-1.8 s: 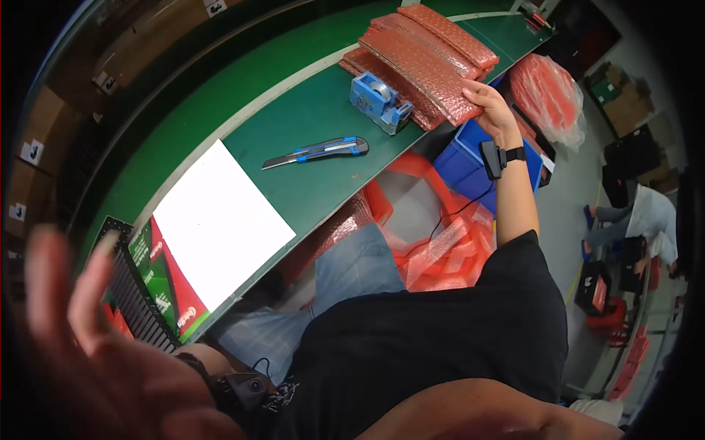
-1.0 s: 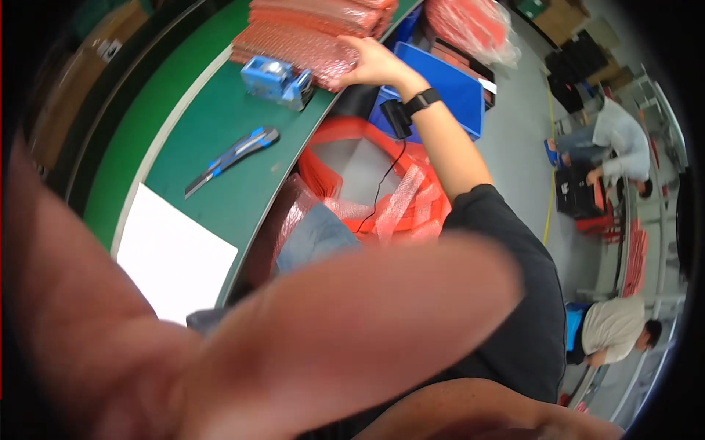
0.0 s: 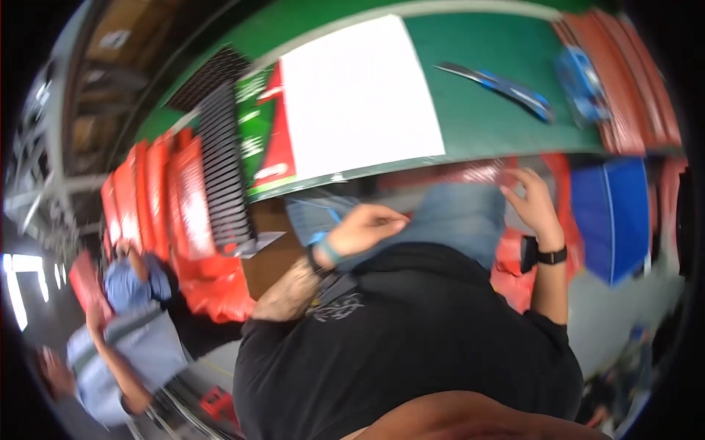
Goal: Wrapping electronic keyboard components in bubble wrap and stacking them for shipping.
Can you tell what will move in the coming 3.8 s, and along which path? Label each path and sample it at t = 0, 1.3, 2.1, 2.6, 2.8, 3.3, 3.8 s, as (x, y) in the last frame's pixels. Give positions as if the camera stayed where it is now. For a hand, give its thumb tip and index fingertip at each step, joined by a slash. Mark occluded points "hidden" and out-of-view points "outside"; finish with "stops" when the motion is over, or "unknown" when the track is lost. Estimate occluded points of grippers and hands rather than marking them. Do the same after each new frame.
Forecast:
long pink bubble wrap strip: (457, 174) (436, 195) (355, 219) (342, 188) (352, 178) (315, 184) (344, 195)
left hand: (400, 226)/(407, 223) (408, 200)/(406, 201) (335, 257)/(339, 239) (283, 179)/(287, 168) (310, 170)/(316, 162) (251, 123)/(258, 119) (232, 195)/(250, 184)
right hand: (506, 190)/(510, 172) (488, 242)/(495, 218) unknown

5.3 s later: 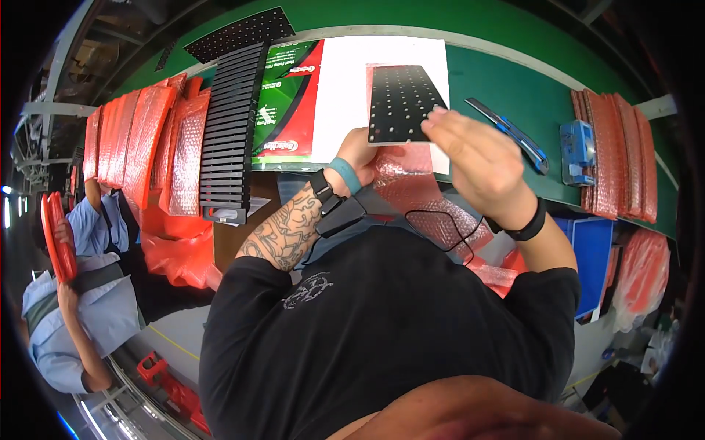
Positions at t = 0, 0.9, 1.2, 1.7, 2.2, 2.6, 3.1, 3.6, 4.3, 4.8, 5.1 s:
long pink bubble wrap strip: (413, 187) (414, 203) (412, 207) (405, 209) (408, 223) (408, 221) (410, 225) (404, 225) (405, 209) (451, 152) (419, 166)
black perforated keyboard circuit board: (404, 103) (379, 125) (385, 127) (391, 131) (393, 139) (400, 140) (398, 140) (400, 139) (386, 122) (436, 9) (428, 66)
left hand: (390, 123)/(403, 126) (384, 135)/(401, 135) (381, 170)/(398, 165) (381, 177)/(396, 173) (384, 189)/(393, 190) (383, 191)/(389, 192) (385, 198)/(389, 192) (384, 195)/(391, 184) (379, 182)/(382, 165) (414, 93)/(434, 82) (401, 94)/(420, 83)
right hand: (458, 141)/(435, 125) (430, 176)/(411, 164) (433, 181)/(416, 168) (436, 186)/(417, 174) (401, 138)/(401, 121) (386, 79)/(400, 66) (377, 63)/(386, 63) (377, 60)/(386, 61) (367, 23)/(353, 7) unknown

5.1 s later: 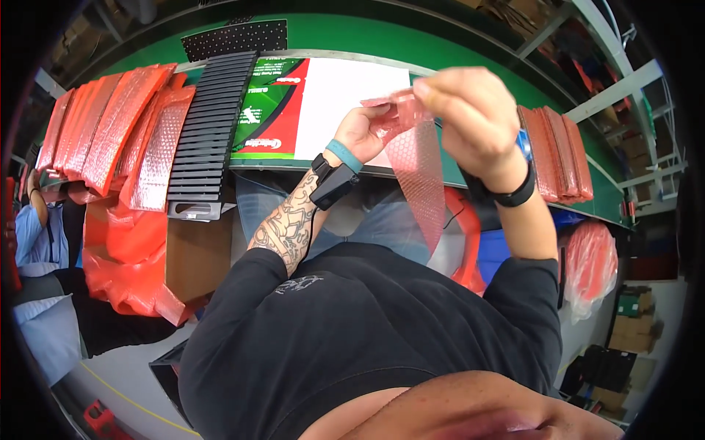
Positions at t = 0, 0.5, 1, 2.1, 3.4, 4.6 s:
long pink bubble wrap strip: (413, 143) (402, 160) (392, 159) (388, 175) (389, 189) (372, 170)
black perforated keyboard circuit board: (417, 74) (397, 140) (388, 143) (381, 151) (381, 165) (370, 146)
left hand: (384, 100)/(400, 93) (361, 127)/(385, 124) (366, 130)/(384, 127) (377, 178)/(385, 177) (378, 181)/(382, 174) (365, 176)/(369, 164)
right hand: (444, 97)/(427, 87) (434, 175)/(436, 174) (410, 181)/(408, 178) (366, 103)/(379, 91) (351, 95)/(350, 99) (388, 183)/(385, 167)

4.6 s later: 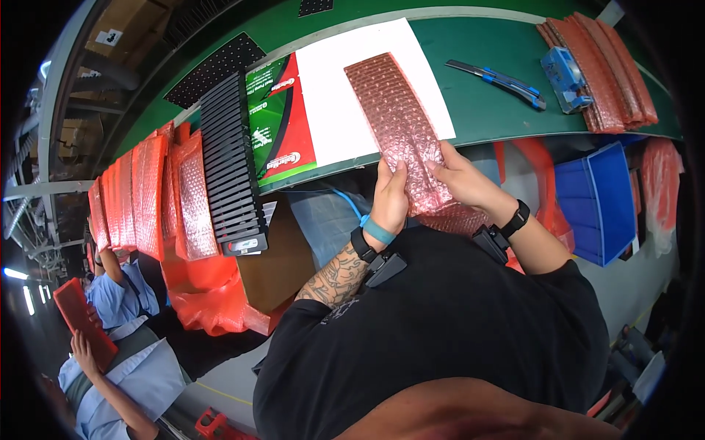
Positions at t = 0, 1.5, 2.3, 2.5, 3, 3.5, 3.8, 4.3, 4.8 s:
long pink bubble wrap strip: (405, 148) (408, 149) (408, 146) (391, 145) (376, 144) (386, 145) (389, 183) (420, 213) (417, 212)
black perforated keyboard circuit board: (394, 123) (399, 124) (395, 116) (381, 123) (372, 128) (377, 123) (365, 129) hidden hidden
black perforated keyboard circuit board: (316, 5) (316, 5) (316, 5) (316, 5) outside outside (383, 116) (373, 131) (372, 131)
left hand: (399, 160)/(401, 142) (401, 164)/(403, 150) (404, 163)/(411, 151) (384, 169)/(393, 157) (377, 180)/(381, 170) (378, 180)/(381, 164) (379, 173)/(382, 155) (370, 168)/(384, 154) (369, 167)/(384, 155)
right hand: (426, 160)/(420, 140) (444, 161)/(439, 165) (445, 169)/(441, 173) (418, 21)/(427, 34) outside outside (416, 129)/(422, 100) (411, 149)/(416, 115) (410, 147)/(414, 115)

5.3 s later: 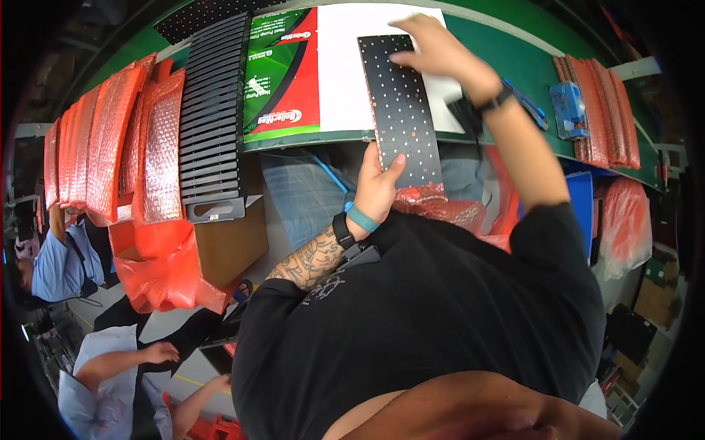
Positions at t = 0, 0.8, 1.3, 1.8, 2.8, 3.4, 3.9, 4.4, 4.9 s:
long pink bubble wrap strip: (424, 201) (509, 122) (474, 106) (416, 87) (402, 124) (401, 123) (386, 109) (387, 104) (379, 101)
black perforated keyboard circuit board: hidden hidden hidden (403, 70) (390, 87) (391, 82) (377, 74) (376, 70) (366, 72)
black perforated keyboard circuit board: (401, 110) (544, 19) (441, 21) hidden hidden hidden hidden hidden hidden
left hand: (403, 156)/(398, 136) (482, 49)/(492, 42) (430, 42)/(451, 38) (378, 85)/(416, 78) (382, 115)/(408, 115) (371, 140)/(372, 128) (364, 139)/(355, 123) (366, 112)/(376, 106) (371, 115)/(372, 110)

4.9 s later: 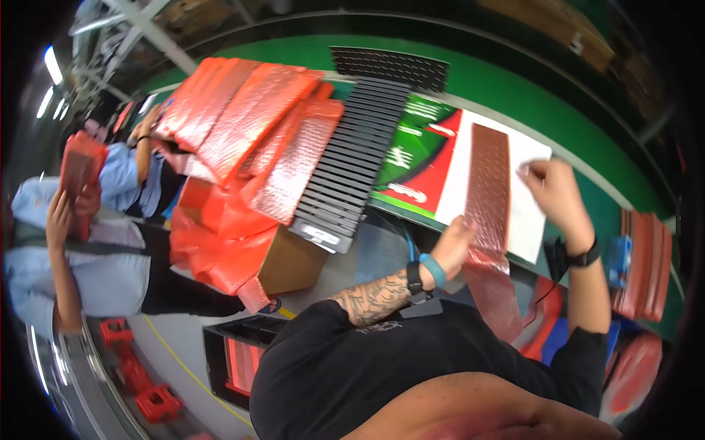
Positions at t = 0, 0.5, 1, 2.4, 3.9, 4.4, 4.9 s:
long pink bubble wrap strip: (487, 214) (489, 225) (488, 224) (490, 280) (493, 248) (490, 268) (487, 270)
black perforated keyboard circuit board: (488, 187) (488, 195) (488, 187) hidden (498, 166) hidden hidden
black perforated keyboard circuit board: (390, 67) (381, 64) (526, 145) (489, 191) (470, 179) (499, 191) (496, 191)
right hand: (518, 175)/(521, 170) (405, 57)/(407, 53) (537, 147)/(539, 133) (501, 186)/(517, 167) (493, 209)/(502, 213) (509, 226)/(517, 238) (504, 230)/(520, 243)

